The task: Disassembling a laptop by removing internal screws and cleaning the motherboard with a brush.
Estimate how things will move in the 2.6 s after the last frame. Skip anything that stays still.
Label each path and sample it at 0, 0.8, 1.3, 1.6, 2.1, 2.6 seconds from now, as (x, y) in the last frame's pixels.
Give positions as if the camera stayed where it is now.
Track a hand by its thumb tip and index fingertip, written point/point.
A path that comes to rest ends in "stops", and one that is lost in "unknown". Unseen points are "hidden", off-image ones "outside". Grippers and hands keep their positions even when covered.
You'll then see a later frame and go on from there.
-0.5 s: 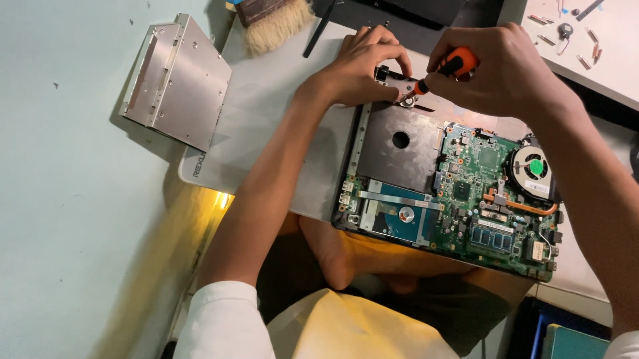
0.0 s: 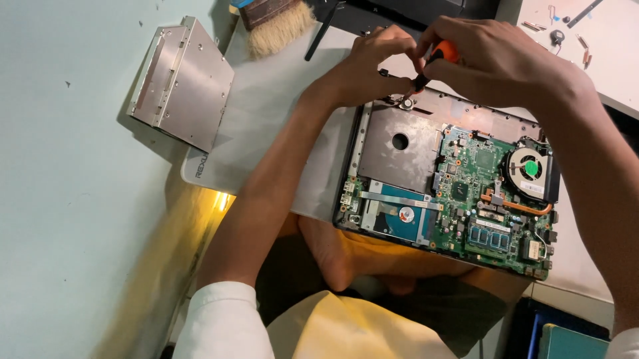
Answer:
orange and black screwdriver: (434, 64) (441, 59) (445, 63) (444, 61) (446, 61) (446, 53)
left hand: (414, 93)/(417, 72) (428, 101)/(435, 67) (430, 100)/(435, 67) (424, 95)/(431, 74) (432, 100)/(430, 67) (435, 100)/(433, 86)
right hand: (432, 66)/(430, 53) (423, 42)/(441, 30) (410, 79)/(450, 68) (428, 61)/(466, 57) (416, 45)/(478, 76) (430, 71)/(448, 47)

